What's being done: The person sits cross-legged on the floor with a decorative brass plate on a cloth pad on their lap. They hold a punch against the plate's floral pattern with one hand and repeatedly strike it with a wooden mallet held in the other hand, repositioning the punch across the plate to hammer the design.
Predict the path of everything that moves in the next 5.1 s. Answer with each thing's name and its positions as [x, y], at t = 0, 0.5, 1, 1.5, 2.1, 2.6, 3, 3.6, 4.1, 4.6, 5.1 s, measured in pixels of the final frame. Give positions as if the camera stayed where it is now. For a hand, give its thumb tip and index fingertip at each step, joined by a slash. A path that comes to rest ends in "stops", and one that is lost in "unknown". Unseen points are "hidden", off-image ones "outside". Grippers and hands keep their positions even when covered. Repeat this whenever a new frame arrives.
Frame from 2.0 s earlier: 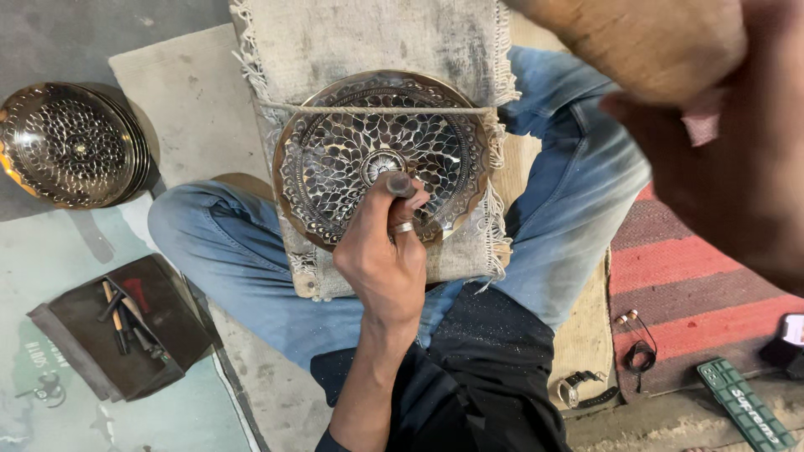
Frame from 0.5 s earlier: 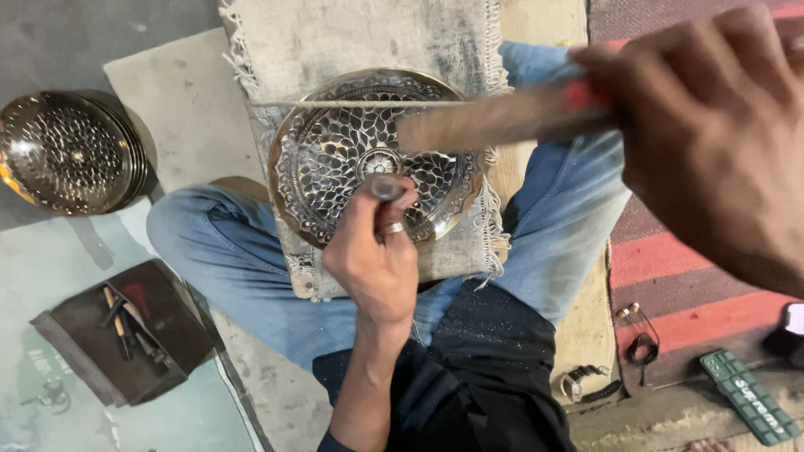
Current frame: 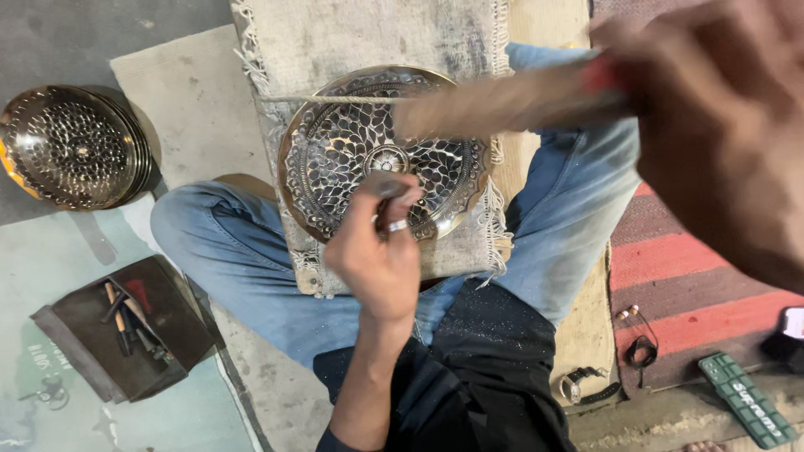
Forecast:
wooden mallet with red tape: [546, 98] [588, 63] [529, 93] [524, 125] [521, 82] [522, 136] [530, 128] [730, 38] [579, 72] [560, 85] [547, 106]
metal punch: [389, 195] [403, 192] [402, 202] [408, 207] [406, 204] [409, 206] [400, 205] [376, 213] [407, 194] stops
left hand: [397, 197]/[400, 172] [417, 196]/[415, 177] [408, 214]/[413, 191] [407, 217]/[415, 198] [405, 219]/[409, 189] [405, 224]/[415, 194] [403, 208]/[414, 186] [398, 208]/[386, 191] [396, 218]/[402, 176] [395, 217]/[401, 176] [399, 210]/[403, 176]
right hand: [626, 104]/[616, 57] [649, 86]/[653, 39] [620, 60]/[601, 16] [590, 102]/[565, 46] [573, 113]/[562, 71] [605, 118]/[572, 66] [620, 110]/[588, 63] [651, 98]/[662, 62] [616, 97]/[642, 33] [616, 87]/[621, 24] [598, 100]/[610, 39]

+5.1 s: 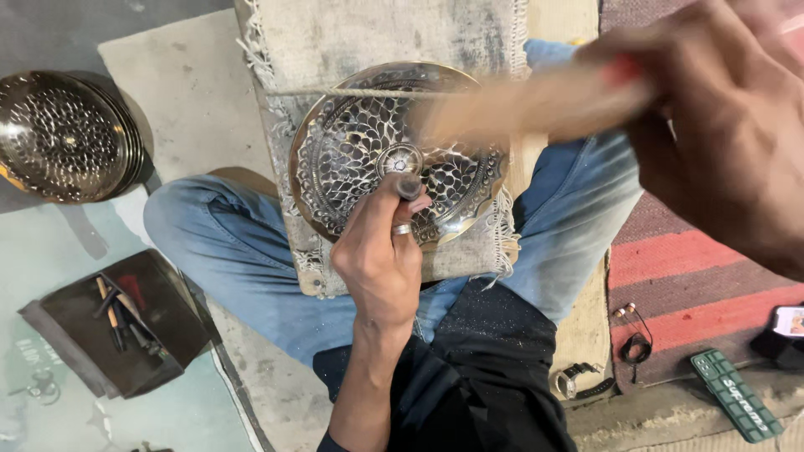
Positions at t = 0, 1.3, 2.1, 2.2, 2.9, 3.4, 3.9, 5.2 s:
wooden mallet with red tape: [553, 103] [557, 104] [545, 134] [600, 73] [573, 105] [599, 85] [551, 139] [735, 143]
metal punch: [408, 192] [408, 187] [426, 185] [424, 185] [432, 187] [433, 190] [433, 190] [440, 176]
left hand: [398, 205]/[404, 172] [390, 211]/[398, 169] [411, 196]/[423, 169] [413, 196]/[423, 167] [414, 201]/[428, 169] [410, 203]/[428, 178] [404, 213]/[424, 175] [424, 188]/[453, 147]
right hand: [604, 99]/[621, 36] [583, 120]/[601, 75] [621, 127]/[610, 116] [608, 128]/[648, 90] [596, 119]/[596, 78] [602, 141]/[599, 105] [586, 152]/[608, 99] [618, 166]/[656, 160]

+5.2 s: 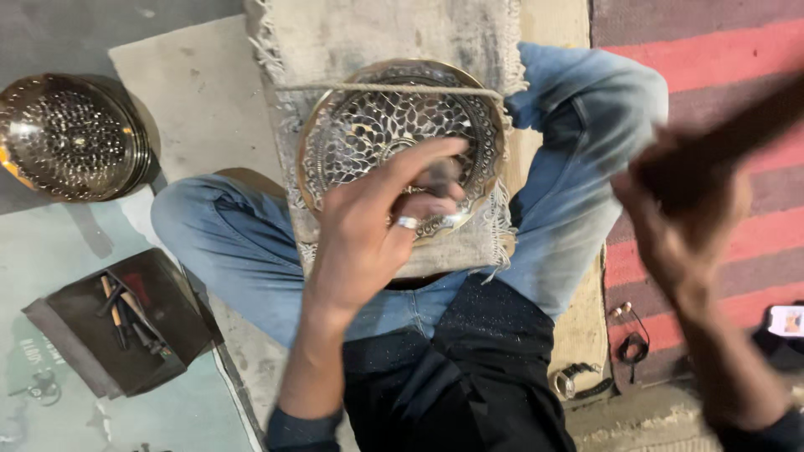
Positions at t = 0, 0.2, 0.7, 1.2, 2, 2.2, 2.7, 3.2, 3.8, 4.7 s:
wooden mallet with red tape: [722, 144] [689, 245] [727, 150] [684, 135] [623, 142] [629, 135] [634, 136] [574, 163] [574, 96] [518, 135]
metal punch: [438, 177] [460, 182] [470, 189] [466, 185] [470, 190] [469, 190] [470, 190] [465, 193] [410, 187] [411, 190]
left hand: [423, 190]/[451, 149] [426, 194]/[466, 163] [426, 190]/[467, 171] [429, 193]/[466, 169] [422, 195]/[466, 170] [421, 196]/[467, 173] [424, 196]/[469, 171] [417, 195]/[468, 180] [401, 201]/[410, 170] [392, 215]/[410, 170]
right hand: [611, 169]/[647, 162] [591, 233]/[610, 209] [614, 181]/[627, 193] [613, 166]/[629, 160] [599, 167]/[608, 169] [593, 178]/[600, 167] [597, 174]/[602, 174] [599, 181]/[603, 166] [609, 130]/[623, 59] [573, 148]/[576, 87]

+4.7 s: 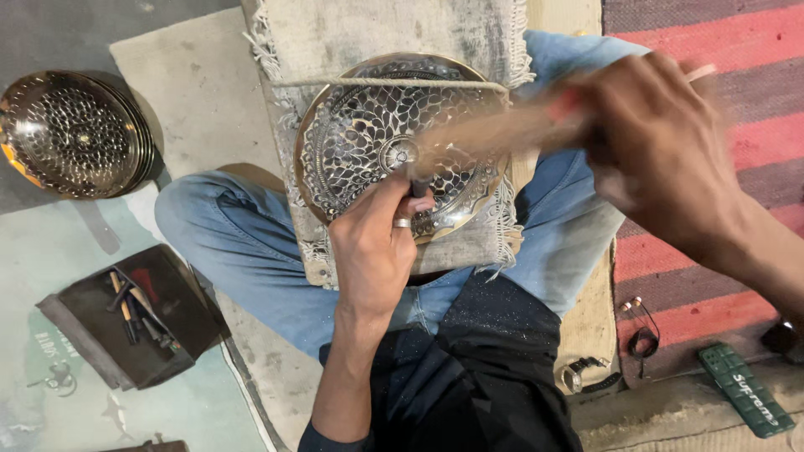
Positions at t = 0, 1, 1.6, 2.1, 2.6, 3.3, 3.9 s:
wooden mallet with red tape: [528, 126] [547, 126] [686, 51] [633, 46] [517, 124] [510, 125] [522, 102]
metal punch: [417, 183] [423, 180] [417, 191] [394, 192] [407, 189] [407, 196] [401, 190]
left hand: [398, 209]/[416, 163] [401, 207]/[420, 166] [408, 204]/[413, 171] [397, 199]/[402, 178] [393, 215]/[405, 175] [394, 215]/[401, 183] [387, 218]/[396, 176]
right hand: [584, 138]/[589, 74] [594, 145]/[594, 96] [613, 119]/[652, 43] [597, 106]/[632, 48] [604, 119]/[561, 80] [591, 110]/[575, 59] [585, 129]/[555, 85]

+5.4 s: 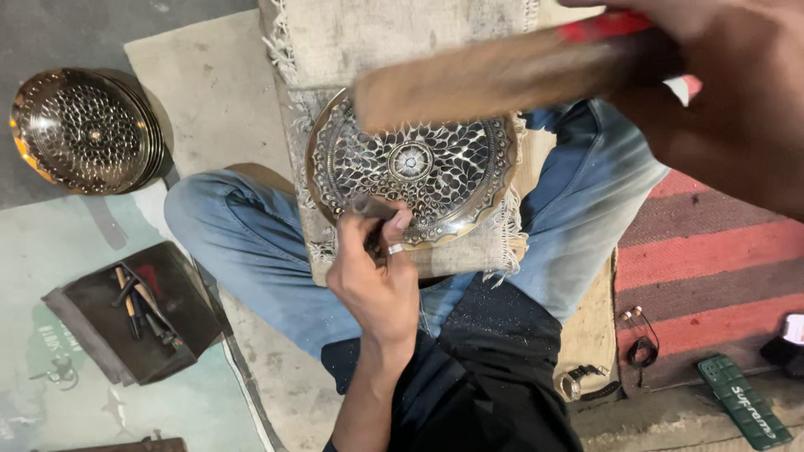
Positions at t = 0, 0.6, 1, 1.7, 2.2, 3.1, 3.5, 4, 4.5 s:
wooden mallet with red tape: [540, 72] [451, 49] [462, 141] [445, 108] [466, 104] [604, 59] [589, 96] [673, 107] [620, 124]
metal punch: [374, 210] [380, 211] [385, 216] [385, 211] [385, 207] [285, 155] [308, 91] [274, 148] [404, 202]
left hand: [395, 216]/[385, 205] [390, 224]/[384, 199] [394, 242]/[393, 205] [390, 239]/[389, 205] [391, 238]/[387, 198] [307, 174]/[288, 152] [317, 120]/[307, 90] [300, 146]/[277, 132] [402, 205]/[404, 187]
right hand: [610, 80]/[586, 10] [548, 67]/outside [569, 109]/[515, 56] [544, 109]/[521, 61] [560, 112]/[555, 73] [525, 139]/[554, 115] [521, 182]/[552, 146] [580, 176]/[604, 163] [590, 198]/[629, 184]

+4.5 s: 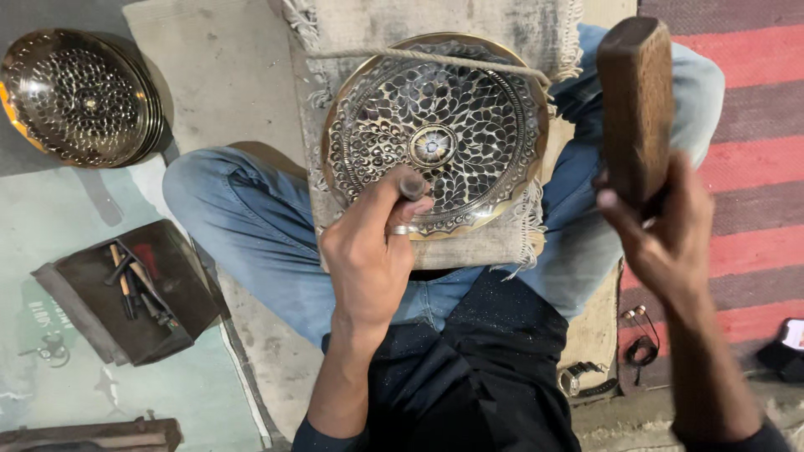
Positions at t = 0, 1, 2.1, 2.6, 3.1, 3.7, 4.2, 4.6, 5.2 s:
wooden mallet with red tape: [634, 119] [567, 95] [588, 77] [538, 125] [607, 87] [524, 128] [520, 129] [514, 129] [521, 116]
metal punch: [412, 190] [401, 181] [409, 178] [401, 180] [391, 195] [394, 199] [396, 198] [393, 195] [387, 194]
left hand: [409, 193]/[413, 174] [391, 204]/[400, 164] [391, 204]/[405, 165] [399, 188]/[400, 167] [402, 207]/[396, 182] [396, 212]/[398, 192] [395, 220]/[398, 198] [394, 221]/[398, 187] [394, 216]/[394, 187]
right hand: [598, 194]/[639, 182] [647, 122]/[613, 74] [631, 131]/[618, 83] [627, 111]/[626, 107] [672, 121]/[686, 84] [624, 91]/[595, 50] [619, 108]/[604, 58] [626, 101]/[602, 58] [658, 100]/[606, 55]

